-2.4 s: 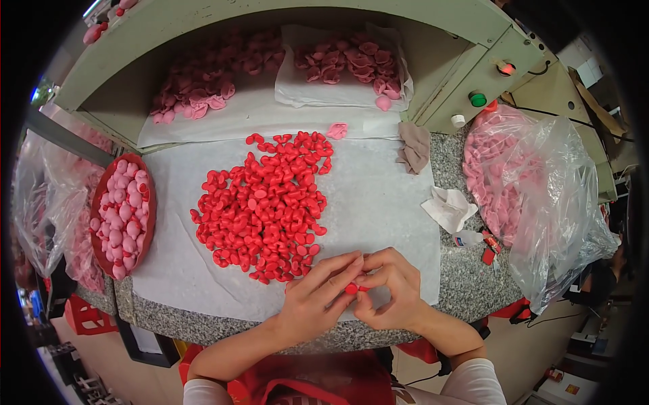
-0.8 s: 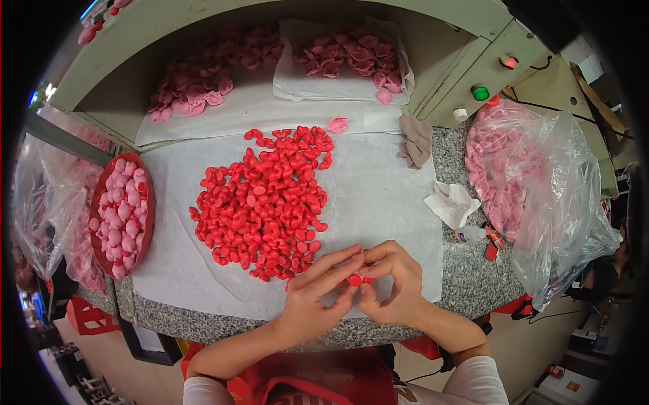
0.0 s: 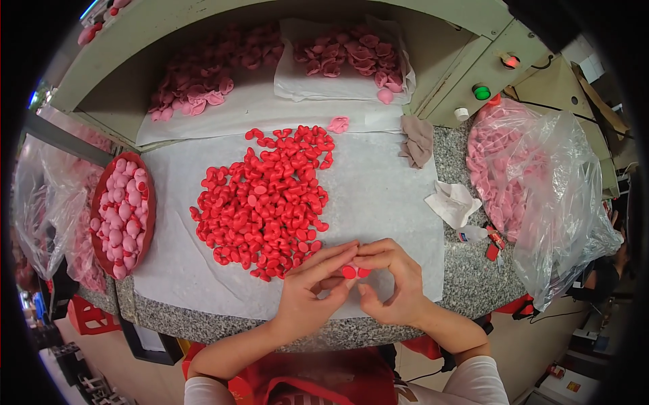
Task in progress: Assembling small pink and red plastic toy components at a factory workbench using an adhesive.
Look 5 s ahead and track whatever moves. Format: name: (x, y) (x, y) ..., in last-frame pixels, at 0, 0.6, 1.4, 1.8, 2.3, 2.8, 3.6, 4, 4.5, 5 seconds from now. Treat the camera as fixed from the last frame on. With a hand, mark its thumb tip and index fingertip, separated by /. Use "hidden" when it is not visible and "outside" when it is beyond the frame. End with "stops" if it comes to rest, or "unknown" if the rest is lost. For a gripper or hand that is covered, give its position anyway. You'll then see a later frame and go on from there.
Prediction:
pink toy body with red feet: (355, 271) (349, 264) (338, 250) (338, 261) (341, 275) (336, 281) stops
small white glue bottle: (473, 234) (473, 234) (473, 234) (472, 235) (446, 286) (391, 372) (384, 368) stops
left hand: (345, 282)/(357, 249) (350, 277)/(352, 245) (318, 246)/(344, 239) (338, 275)/(343, 249) (346, 287)/(340, 261) (344, 290)/(330, 270) stops
right hand: (366, 282)/(363, 263) (369, 274)/(363, 244) (482, 248)/(500, 233) (469, 238)/(489, 224) (435, 279)/(448, 266) (381, 358)/(390, 344) (370, 351)/(382, 334) stops

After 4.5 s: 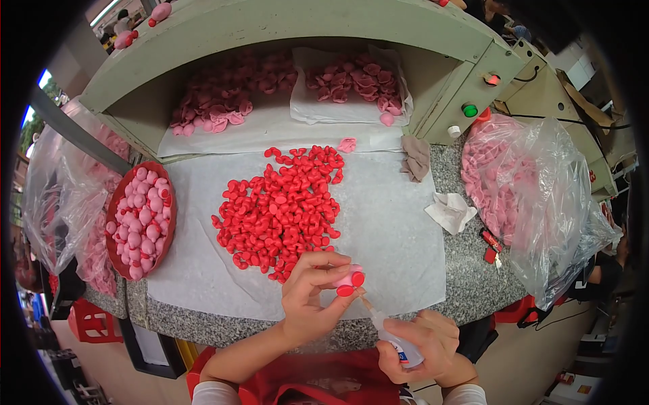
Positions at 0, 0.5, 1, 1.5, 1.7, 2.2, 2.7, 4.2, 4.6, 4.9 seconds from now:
pink toy body with red feet: (349, 280) (349, 280) (348, 279) (348, 279) (349, 279) (353, 268) (370, 285) (364, 286) (359, 278) (358, 280)
small white glue bottle: (398, 342) (397, 341) (397, 338) (398, 340) (398, 339) (478, 248) (479, 241) stops
right hand: (383, 337)/(392, 318) (383, 337)/(390, 318) (387, 335)/(393, 321) (384, 336)/(390, 317) (385, 334)/(390, 316) (473, 252)/(479, 241) (414, 288)/(419, 258) (370, 292)/(353, 265) (364, 283)/(345, 262) (367, 290)/(346, 267)

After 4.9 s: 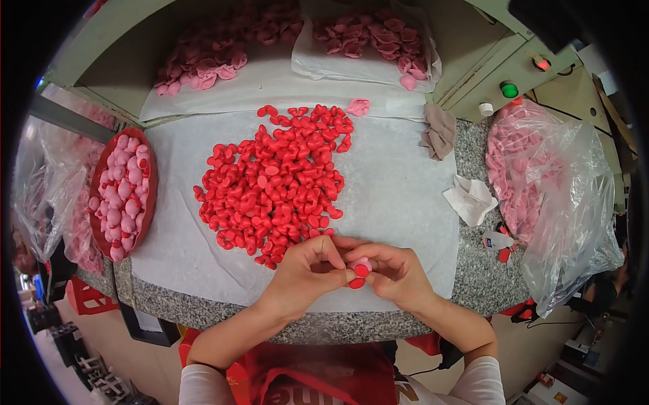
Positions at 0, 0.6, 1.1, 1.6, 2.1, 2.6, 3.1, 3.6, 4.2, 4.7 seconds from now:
pink toy body with red feet: (359, 271) (357, 275) (356, 268) (417, 334) hidden hidden hidden hidden hidden hidden
left hand: (354, 272)/(338, 269) (350, 278)/(336, 273) (347, 271)/(333, 267) (388, 327)/(365, 323) (478, 361)/(430, 369) outside (490, 398)/(425, 387) outside outside outside/(397, 395)
right hand: (368, 281)/(346, 254) (366, 283)/(344, 257) (364, 277)/(344, 253) (430, 368)/(396, 297) (504, 374)/(493, 317) (508, 404)/(468, 373) (521, 372)/(448, 301) outside/(432, 366) (476, 398)/(437, 339) (473, 404)/(429, 316)

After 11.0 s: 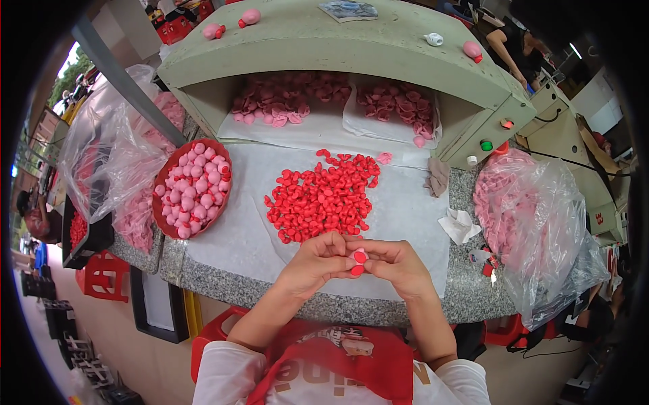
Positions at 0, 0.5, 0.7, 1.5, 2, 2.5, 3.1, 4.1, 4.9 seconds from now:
pink toy body with red feet: (359, 260) (363, 250) (363, 251) (364, 247) (363, 243) (365, 250) (367, 251) (356, 255) (357, 270)
left hand: (353, 260)/(340, 254) (348, 243)/(355, 240) (347, 240)/(359, 237) (356, 252)/(363, 231) (357, 249)/(362, 233) (358, 253)/(366, 242) (366, 265)/(361, 254) (345, 261)/(363, 236) (358, 282)/(365, 254)
right hand: (363, 262)/(350, 240) (368, 256)/(361, 233) (364, 264)/(365, 233) (367, 260)/(372, 236) (370, 254)/(370, 234) (366, 262)/(367, 235) (370, 268)/(375, 241) (365, 271)/(378, 249) (363, 283)/(366, 256)

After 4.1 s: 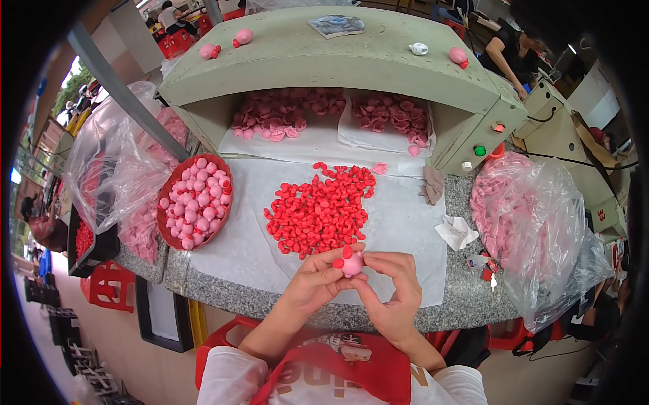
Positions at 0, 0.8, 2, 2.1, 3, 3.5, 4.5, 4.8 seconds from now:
pink toy body with red feet: (350, 263) (352, 278) (349, 262) (349, 261) (353, 264) (286, 228) hidden hidden
left hand: (339, 269)/(358, 245) (352, 290)/(359, 263) (343, 268)/(345, 244) (340, 261)/(346, 245) (345, 262)/(353, 251) (287, 233)/(285, 221) (286, 119)/(285, 116) (299, 136)/(301, 133)
right hand: (359, 279)/(370, 257) (358, 291)/(359, 264) (357, 278)/(359, 254) (359, 275)/(359, 251) (362, 270)/(359, 251) (357, 260)/(353, 245) (446, 271)/(446, 262) (425, 259)/(425, 249)

